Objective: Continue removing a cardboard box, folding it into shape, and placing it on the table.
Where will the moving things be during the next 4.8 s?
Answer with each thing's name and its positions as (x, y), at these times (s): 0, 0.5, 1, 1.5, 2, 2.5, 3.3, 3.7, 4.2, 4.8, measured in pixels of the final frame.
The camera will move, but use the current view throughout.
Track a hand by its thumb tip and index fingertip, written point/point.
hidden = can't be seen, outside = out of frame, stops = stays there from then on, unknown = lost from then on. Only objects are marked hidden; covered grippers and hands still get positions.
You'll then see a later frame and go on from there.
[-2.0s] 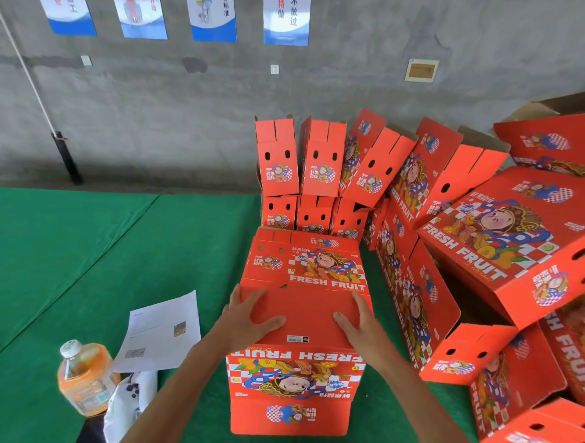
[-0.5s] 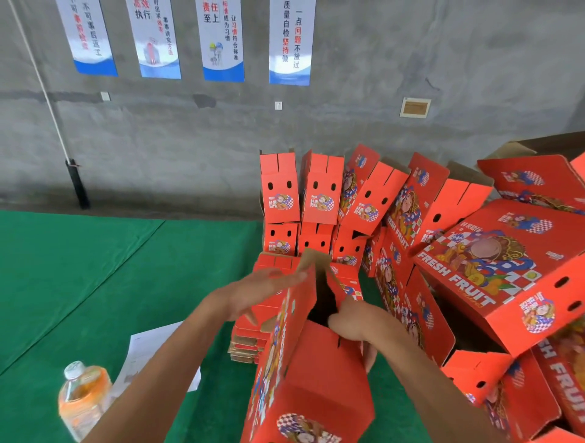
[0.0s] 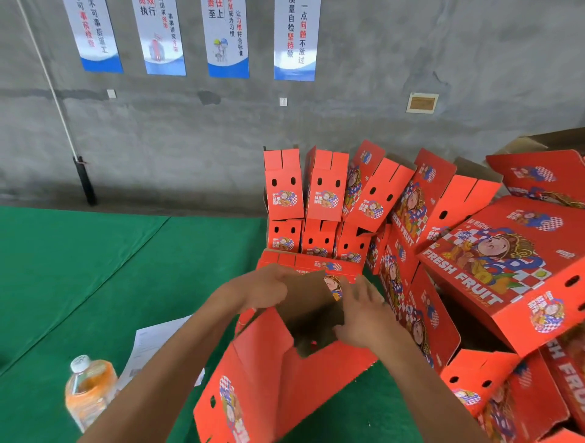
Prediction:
red fresh fruit cardboard box: (283, 361) (291, 371) (289, 382) (289, 382) (292, 380) (296, 383) (298, 389) (290, 387) (272, 348) (398, 256)
left hand: (272, 293)/(306, 292) (263, 306)/(278, 294) (254, 306)/(253, 272) (230, 342)/(226, 314) (241, 354)/(243, 315) (250, 351)/(255, 323) (281, 361)/(258, 321) (252, 326)/(239, 327) (216, 276)/(205, 295) (336, 246)/(338, 242)
right hand: (332, 326)/(342, 275) (345, 303)/(342, 295) (326, 331)/(333, 277) (343, 313)/(341, 303) (350, 313)/(331, 311) (341, 326)/(336, 312) (310, 361)/(316, 321) (356, 331)/(356, 363) (346, 318)/(326, 346) (442, 289)/(454, 262)

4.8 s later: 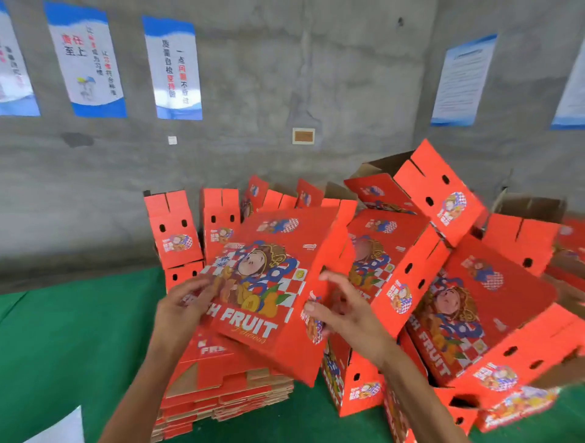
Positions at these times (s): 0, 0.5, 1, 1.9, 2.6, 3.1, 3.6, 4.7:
red fresh fruit cardboard box: (274, 283) outside outside outside (475, 173) stops
red fresh fruit cardboard box: (215, 356) (215, 356) (215, 356) (215, 356) (215, 356) (213, 335) (212, 341) (200, 365)
left hand: (218, 287)/(218, 283) (451, 155)/(431, 127) (547, 147)/(538, 118) (508, 178)/(494, 160) (274, 314)/(274, 311) (183, 377)/(141, 381) (154, 400)/(149, 402) (233, 270)/(234, 261)
right hand: (306, 305)/(314, 278) (481, 205)/(503, 159) (557, 171)/(559, 138) (535, 184)/(534, 175) (283, 334)/(280, 320) (260, 378)/(280, 360) (268, 380)/(288, 359) (232, 292)/(254, 300)

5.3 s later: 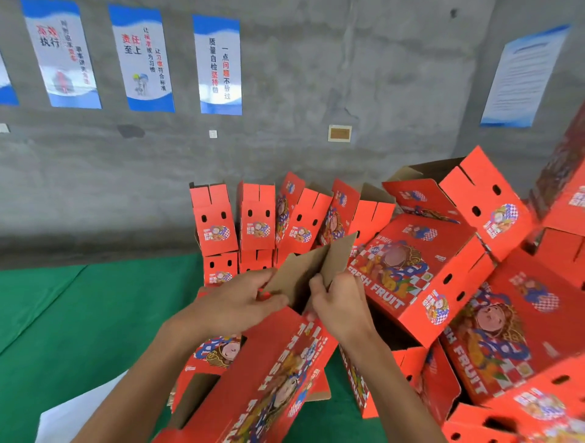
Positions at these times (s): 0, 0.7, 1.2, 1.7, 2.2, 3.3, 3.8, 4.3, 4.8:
red fresh fruit cardboard box: (270, 365) (266, 395) (280, 429) outside (297, 439) (302, 431) (305, 438) (303, 439) (296, 442)
left hand: (291, 299)/(287, 299) (249, 312)/(243, 310) (262, 371)/(262, 353) (253, 391)/(253, 412) (252, 426)/(247, 382) (245, 405)/(256, 373) (266, 400)/(260, 403) (281, 395)/(264, 362) (265, 374)/(252, 361)
right hand: (318, 273)/(316, 304) (330, 351)/(328, 379) (369, 400)/(368, 418) (372, 408)/(364, 420) (379, 416)/(376, 406) (340, 363)/(355, 379) (333, 405)/(331, 381) (327, 400)/(341, 384) (367, 414)/outside

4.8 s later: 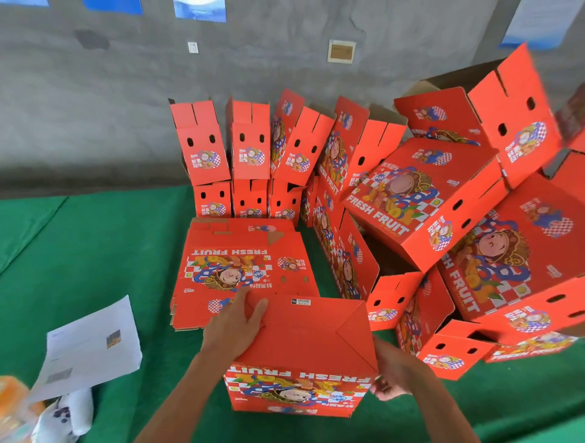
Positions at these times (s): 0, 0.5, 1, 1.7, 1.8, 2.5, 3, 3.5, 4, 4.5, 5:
red fresh fruit cardboard box: (574, 119) (574, 119) (574, 119) (574, 119) (574, 119) outside outside outside outside outside outside
red fresh fruit cardboard box: (300, 354) (285, 270) outside outside outside outside stops
left hand: (265, 296)/(251, 286) (205, 217)/(213, 237) (518, 60)/(498, 8) outside outside (572, 120)/(556, 114) outside outside outside outside outside
right hand: (363, 330)/(362, 373) (376, 241)/(369, 222) (529, 84)/(581, 5) outside outside outside outside outside outside outside outside

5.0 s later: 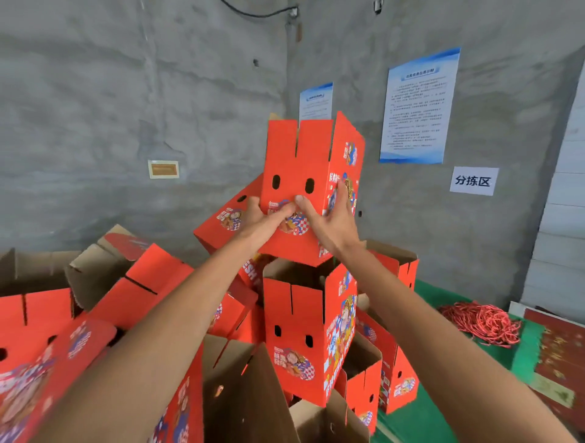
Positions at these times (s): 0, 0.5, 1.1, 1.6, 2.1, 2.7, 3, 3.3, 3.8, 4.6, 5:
red fresh fruit cardboard box: (311, 187) (321, 206) (325, 207) (325, 207) hidden hidden hidden hidden hidden hidden hidden
left hand: (297, 202)/(277, 206) (328, 249)/(296, 227) (303, 233)/(270, 217) outside outside outside outside outside unknown
right hand: (299, 197)/(337, 180) (332, 227)/(361, 193) (357, 194)/(388, 179) outside/(20, 242) outside outside outside outside unknown

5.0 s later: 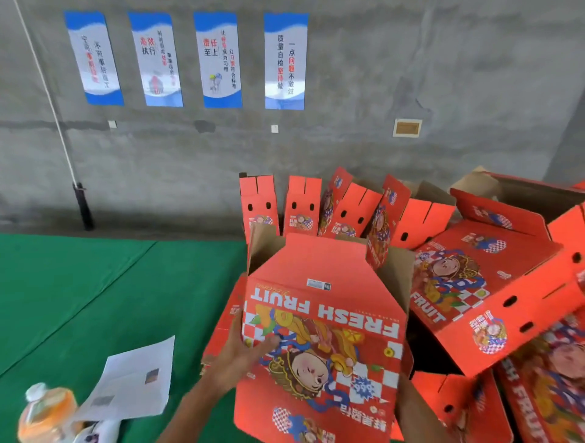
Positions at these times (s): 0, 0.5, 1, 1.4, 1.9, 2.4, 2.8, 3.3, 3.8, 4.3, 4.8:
red fresh fruit cardboard box: (296, 329) (318, 396) (326, 411) (318, 415) (314, 424) (313, 426) (315, 424) (315, 428) (316, 432) (318, 440) (294, 345)

